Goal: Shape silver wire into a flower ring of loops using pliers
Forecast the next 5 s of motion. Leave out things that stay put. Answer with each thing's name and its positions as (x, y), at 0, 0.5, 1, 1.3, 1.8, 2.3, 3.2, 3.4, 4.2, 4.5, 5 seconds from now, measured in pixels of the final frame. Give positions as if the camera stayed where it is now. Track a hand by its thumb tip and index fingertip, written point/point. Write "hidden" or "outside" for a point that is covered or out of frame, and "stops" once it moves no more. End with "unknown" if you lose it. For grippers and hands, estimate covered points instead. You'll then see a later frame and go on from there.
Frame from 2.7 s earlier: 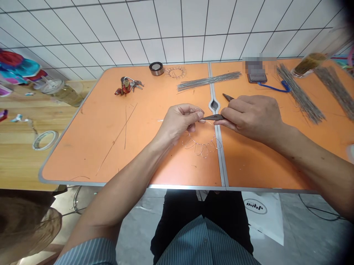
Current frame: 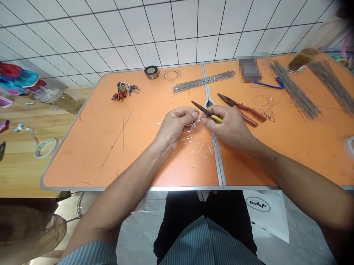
yellow-handled pliers: (210, 114) (212, 113) (215, 114) (217, 116) (216, 119) (216, 120) (215, 120) (215, 120) (212, 119) (211, 118) (227, 121)
left hand: (204, 113)/(196, 117) (205, 114)/(198, 122) (200, 116)/(193, 123) (197, 115)/(191, 122) (200, 117)/(191, 124) (202, 118)/(193, 126) (202, 119)/(195, 124) (203, 119)/(196, 124) (203, 114)/(195, 123) (203, 113)/(196, 120) (196, 111)/(193, 117)
right hand: (203, 120)/(204, 123) (205, 119)/(206, 121) (206, 117)/(208, 121) (215, 120)/(221, 118) (213, 127)/(224, 120) (212, 131)/(226, 121) (212, 125)/(227, 123) (213, 125)/(228, 122) (213, 120)/(224, 127) (213, 120)/(219, 126) (223, 122)/(227, 126)

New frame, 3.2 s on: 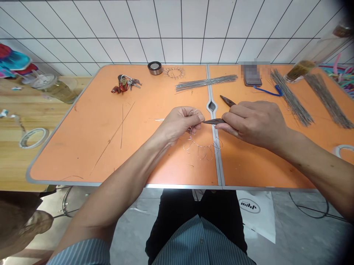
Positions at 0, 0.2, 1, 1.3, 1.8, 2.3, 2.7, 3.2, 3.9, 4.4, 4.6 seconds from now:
silver wire flower ring: (200, 140) (200, 140) (200, 137) (201, 136) (199, 132) (201, 127) (200, 125) (195, 116) (189, 110) stops
yellow-handled pliers: (218, 121) (218, 121) (215, 119) (213, 119) (229, 123) (234, 150) stops
red-handled long-nose pliers: (229, 102) (229, 102) (229, 102) (229, 102) (229, 102) (229, 102) (245, 106) (223, 93) (200, 101) (197, 103) (197, 103)
left hand: (207, 119)/(200, 123) (208, 119)/(200, 123) (208, 114)/(200, 122) (208, 112)/(201, 119) (200, 110)/(197, 116) (201, 108)/(194, 113) (199, 102)/(192, 109) (188, 89)/(183, 98) (177, 85)/(176, 93) (178, 89)/(175, 93) (177, 90)/(175, 94)
right hand: (216, 125)/(229, 125) (216, 125)/(230, 124) (216, 121)/(226, 129) (216, 120)/(221, 127) (226, 123)/(228, 127) (244, 120)/(250, 113) (245, 113)/(249, 115) (221, 112)/(219, 125) (213, 117)/(206, 114) (211, 119)/(204, 117) (211, 120)/(205, 118)

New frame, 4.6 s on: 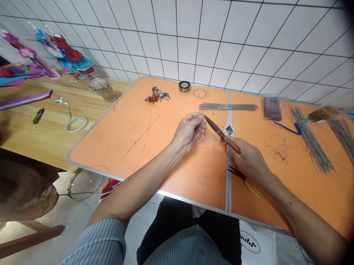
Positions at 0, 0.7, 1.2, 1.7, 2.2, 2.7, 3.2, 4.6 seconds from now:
silver wire flower ring: (210, 134) (210, 135) (211, 135) (217, 139) (217, 138) (220, 140) stops
red-handled long-nose pliers: (226, 138) (225, 139) (226, 139) (228, 136) (228, 138) (232, 135) (233, 136) (237, 134)
left hand: (204, 115)/(202, 118) (206, 114)/(202, 120) (203, 116)/(202, 121) (209, 114)/(205, 121) (210, 115)/(205, 122) (214, 115)/(206, 122) stops
right hand: (228, 145)/(221, 141) (227, 145)/(222, 143) (229, 145)/(222, 143) (230, 141)/(230, 135) (231, 142)/(227, 136) (234, 140)/(233, 131) (236, 139)/(235, 132) (240, 137)/(240, 130)

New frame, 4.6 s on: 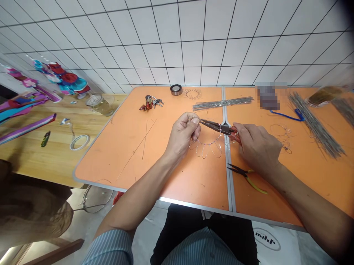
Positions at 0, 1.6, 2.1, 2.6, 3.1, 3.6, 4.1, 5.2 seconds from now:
silver wire flower ring: (210, 141) (221, 143) (222, 147) (226, 147) (227, 150) stops
red-handled long-nose pliers: (229, 131) (229, 122) (232, 122) (235, 124) (233, 125) (234, 124) (235, 123) (241, 124)
left hand: (203, 116)/(197, 123) (207, 124)/(203, 129) (209, 130)/(208, 134) (217, 136)/(214, 140) (216, 140)/(213, 144) (216, 138)/(214, 141) (216, 139)/(213, 141) (214, 136)/(211, 139)
right hand: (235, 133)/(234, 126) (211, 134)/(217, 127) (210, 131)/(217, 127) (214, 135)/(222, 130) (215, 137)/(221, 131) (215, 136)/(222, 131) (215, 135)/(222, 129) (220, 134)/(225, 129)

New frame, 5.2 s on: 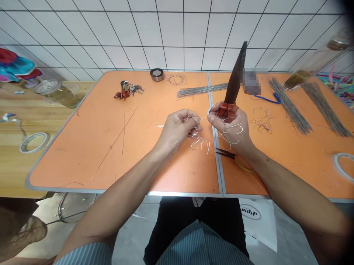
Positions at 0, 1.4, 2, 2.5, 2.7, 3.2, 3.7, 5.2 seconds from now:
silver wire flower ring: (213, 134) hidden (202, 115) (206, 120) (205, 121) (203, 121) stops
red-handled long-nose pliers: (229, 103) (205, 114) (208, 112) (205, 116) (205, 117) (203, 118) (204, 120) (204, 120)
right hand: (207, 117)/(213, 111) (210, 121)/(201, 117) (211, 120)/(203, 116) (208, 121)/(200, 119) (205, 122)/(201, 125) (203, 124)/(205, 129) (200, 128)/(204, 129) (201, 126)/(206, 133)

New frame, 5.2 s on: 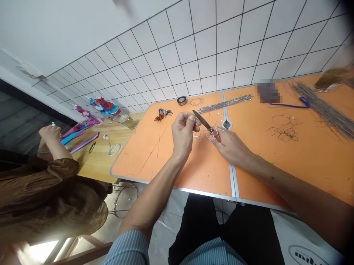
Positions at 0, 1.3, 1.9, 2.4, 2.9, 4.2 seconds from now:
silver wire flower ring: (207, 130) (211, 132) (210, 133) (209, 133) (209, 132) (207, 139)
red-handled long-nose pliers: (212, 130) (221, 124) (219, 125) stops
right hand: (210, 135)/(215, 140) (226, 123)/(219, 112) (225, 125)/(217, 117) (220, 128)/(214, 123) (220, 131)/(212, 126) (224, 127)/(213, 117)

